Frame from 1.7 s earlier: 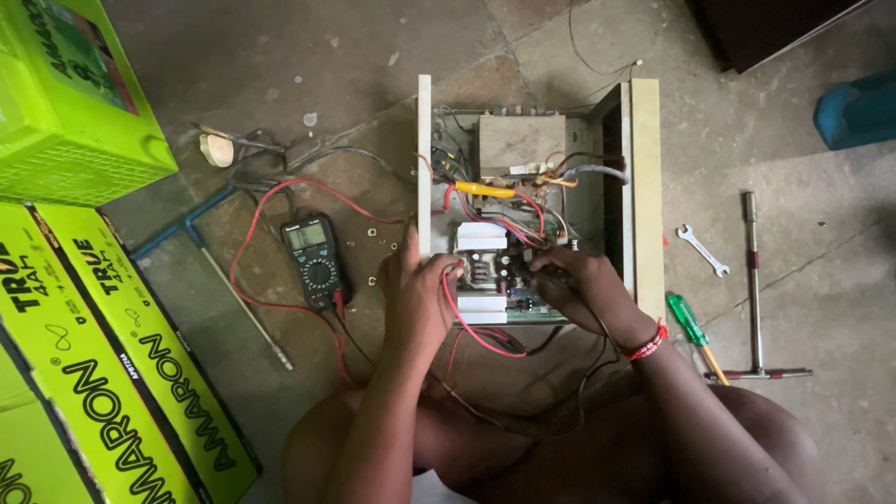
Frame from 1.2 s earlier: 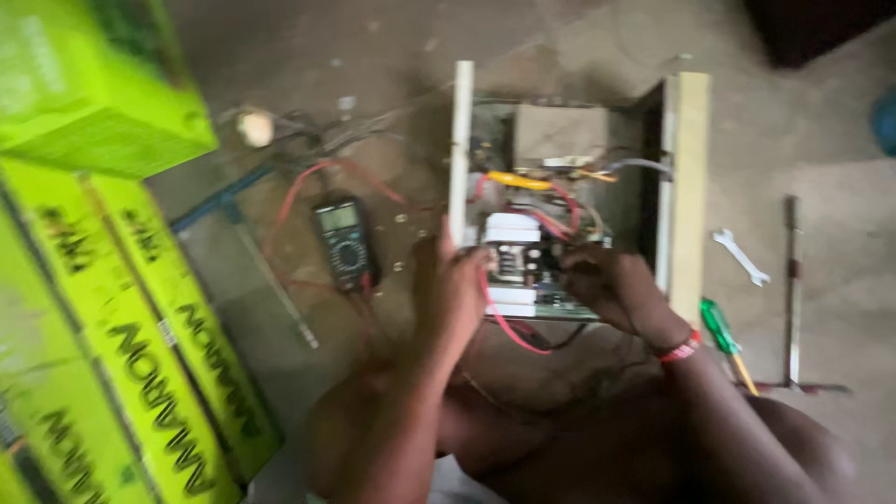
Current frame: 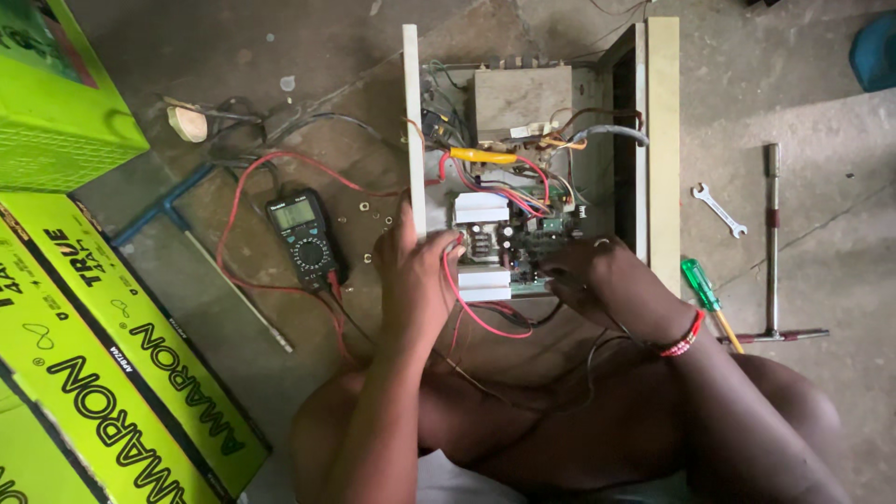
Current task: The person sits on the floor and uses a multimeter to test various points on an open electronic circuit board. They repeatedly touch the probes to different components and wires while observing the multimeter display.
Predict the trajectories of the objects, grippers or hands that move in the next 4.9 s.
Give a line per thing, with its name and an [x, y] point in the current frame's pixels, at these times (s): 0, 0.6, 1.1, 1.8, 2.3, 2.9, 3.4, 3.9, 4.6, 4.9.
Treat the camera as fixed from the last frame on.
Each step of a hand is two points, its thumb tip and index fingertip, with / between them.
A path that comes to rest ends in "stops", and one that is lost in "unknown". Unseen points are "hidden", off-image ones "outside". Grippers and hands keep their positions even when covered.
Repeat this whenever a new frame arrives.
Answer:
black multimeter probe: [567, 279] [563, 263] [553, 263] [558, 259] [554, 255] [578, 243] [576, 263] [574, 281] [565, 273] [566, 277]
right hand: [556, 287]/[544, 267] [553, 272]/[545, 255] [548, 275]/[541, 257] [543, 271]/[537, 257] [545, 268]/[532, 251] [565, 256]/[560, 248] [568, 276]/[557, 259] [564, 291]/[552, 275] [560, 288]/[544, 277] [559, 287]/[552, 274]

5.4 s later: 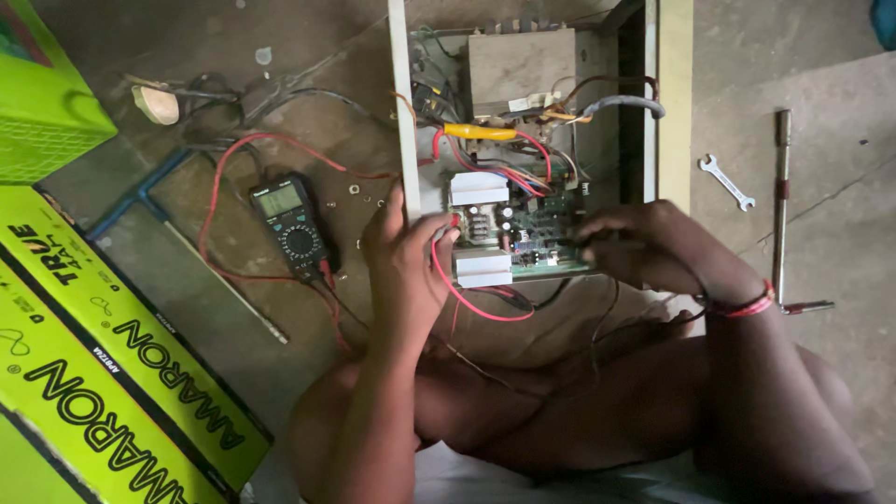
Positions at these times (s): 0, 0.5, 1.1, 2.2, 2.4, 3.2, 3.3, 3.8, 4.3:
red multimeter probe: [445, 230] [479, 236] [490, 237] [494, 241] [493, 247] [495, 243] [495, 242] [493, 237] [467, 189]
black multimeter probe: [605, 237] [603, 233] [569, 269] [571, 272] [569, 269] [563, 273] [562, 273] [654, 151] [606, 157]
left hand: [451, 237]/[447, 218] [488, 252]/[492, 221] [495, 247]/[496, 224] [497, 242]/[492, 225] [496, 246]/[493, 223] [494, 244]/[492, 222] [493, 243]/[491, 224] [498, 246]/[501, 214] [469, 208]/[472, 173]
right hand: [595, 260]/[580, 239] [597, 252]/[580, 231] [561, 284]/[550, 264] [561, 278]/[563, 268] [563, 280]/[568, 274] [560, 283]/[555, 274] [556, 284]/[549, 274] [627, 153]/[631, 125] [592, 155]/[596, 121]

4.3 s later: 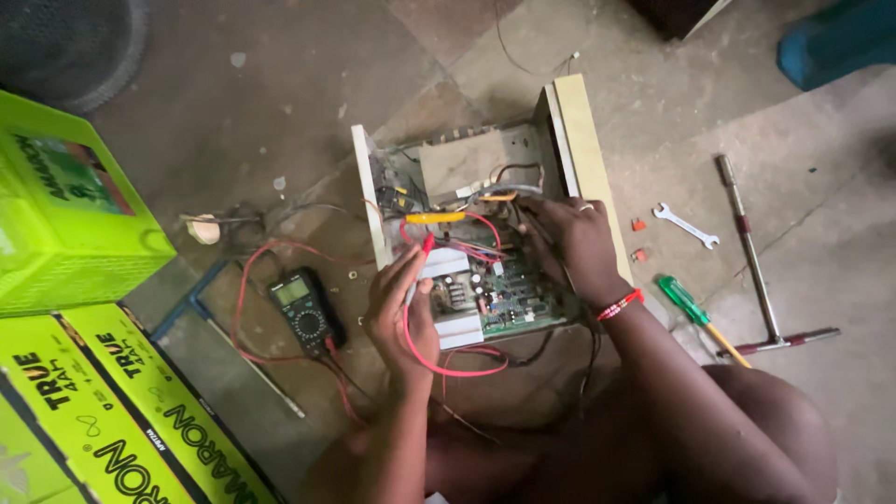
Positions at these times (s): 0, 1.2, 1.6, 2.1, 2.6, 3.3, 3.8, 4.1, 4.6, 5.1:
red multimeter probe: [419, 265] [543, 395] [511, 431] [467, 481] outside [389, 262] [376, 257] [399, 246] [372, 258] [324, 264]
black multimeter probe: [536, 227] [552, 233] [562, 224] [543, 243] [546, 245] [580, 220] [585, 226] [592, 227] [596, 225] [597, 221]
left hand: [424, 279]/[419, 253] [354, 388]/[354, 365] [165, 444]/[152, 418] [148, 481]/[127, 446] outside/[285, 503] [378, 279]/[391, 264] [357, 267]/[372, 250] [407, 250]/[400, 230] [352, 263]/[369, 254] [307, 273]/[317, 261]
right hand: [525, 226]/[523, 201] [537, 235]/[531, 207] [548, 232]/[550, 208] [521, 240]/[524, 221] [537, 249]/[532, 227] [559, 217]/[560, 202] [564, 219]/[561, 207] [567, 221]/[566, 210] [569, 214]/[568, 203] [575, 214]/[572, 204]

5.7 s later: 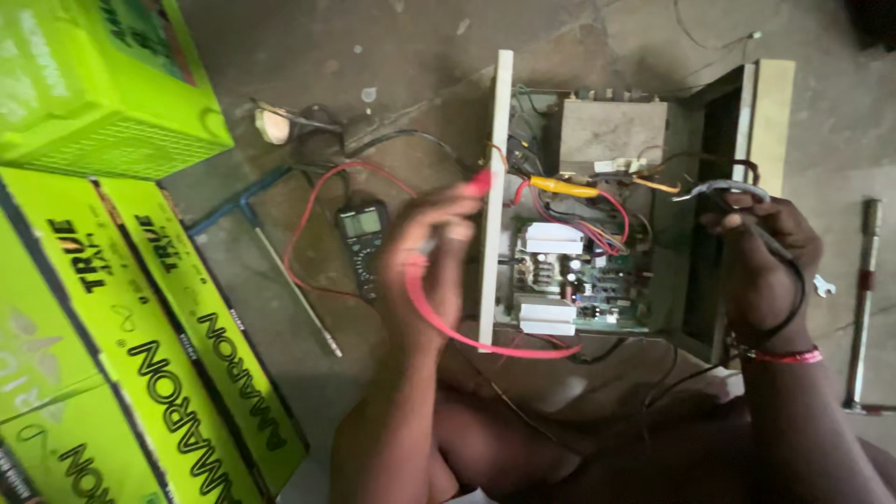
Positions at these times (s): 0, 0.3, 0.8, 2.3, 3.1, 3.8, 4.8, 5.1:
red multimeter probe: [455, 206] [537, 217] [560, 217] [580, 263] [561, 255] [519, 234] [529, 249] [527, 250]
black multimeter probe: [753, 227] [758, 232] [758, 238] [729, 247] [717, 264] [712, 251] [636, 308] [636, 305]
left hand: [463, 221]/[469, 206] [543, 233]/[546, 204] [562, 233]/[562, 206] [586, 260]/[577, 249] [560, 246]/[566, 250] [490, 228]/[502, 231] [537, 247]/[544, 242] [538, 243]/[542, 243]
right hand: [735, 216]/[730, 216] [742, 221]/[743, 208] [732, 220]/[737, 208] [705, 235]/[710, 223] [717, 254]/[709, 257] [699, 250]/[696, 236] [622, 320]/[607, 298] [626, 318]/[612, 297]

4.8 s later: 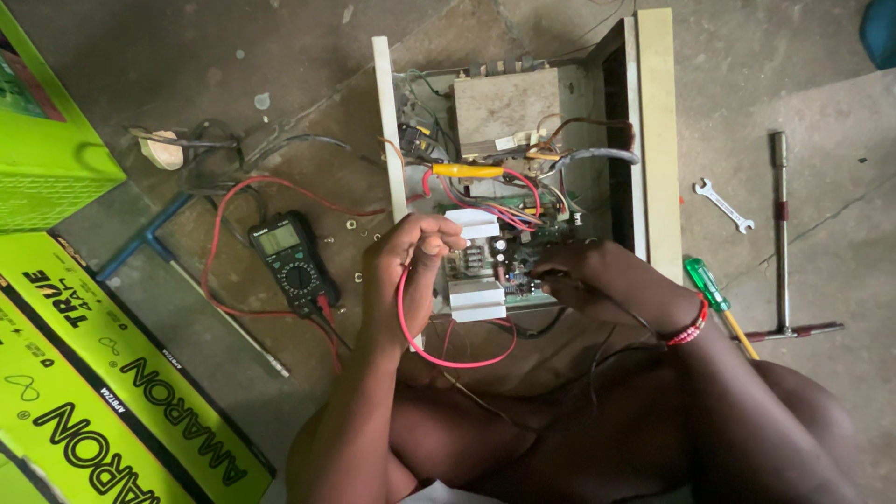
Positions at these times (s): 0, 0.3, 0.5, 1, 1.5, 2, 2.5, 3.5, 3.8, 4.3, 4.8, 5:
red multimeter probe: [437, 241] [435, 242] [436, 242] [424, 239] [431, 243] [427, 251] [426, 254] stops
left hand: [439, 238]/[455, 230] [439, 234]/[453, 231] [442, 235]/[451, 231] [421, 227]/[446, 227] [437, 229]/[447, 228] [442, 233]/[444, 233] [441, 233]/[443, 236] [430, 235]/[437, 239] [431, 236]/[436, 239] [431, 236]/[436, 238] [438, 238]/[436, 237] [438, 238]/[436, 237]

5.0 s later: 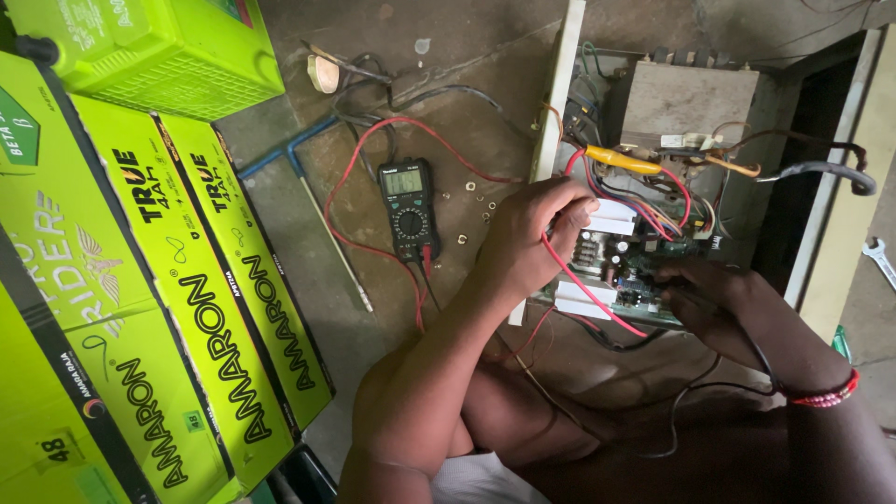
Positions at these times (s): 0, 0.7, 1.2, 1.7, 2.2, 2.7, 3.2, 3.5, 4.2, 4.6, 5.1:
black multimeter probe: [678, 283] [676, 282] [677, 280] [677, 282] [676, 281] [679, 284] [676, 282] [679, 282] [690, 276] [690, 275] [699, 275]
right hand: [671, 304]/[659, 273] [669, 305]/[658, 272] [668, 300]/[658, 272] [664, 301]/[657, 269] [668, 301]/[659, 270] [666, 301]/[660, 272] [665, 303]/[657, 272] [676, 300]/[661, 272] [674, 291]/[663, 270] stops

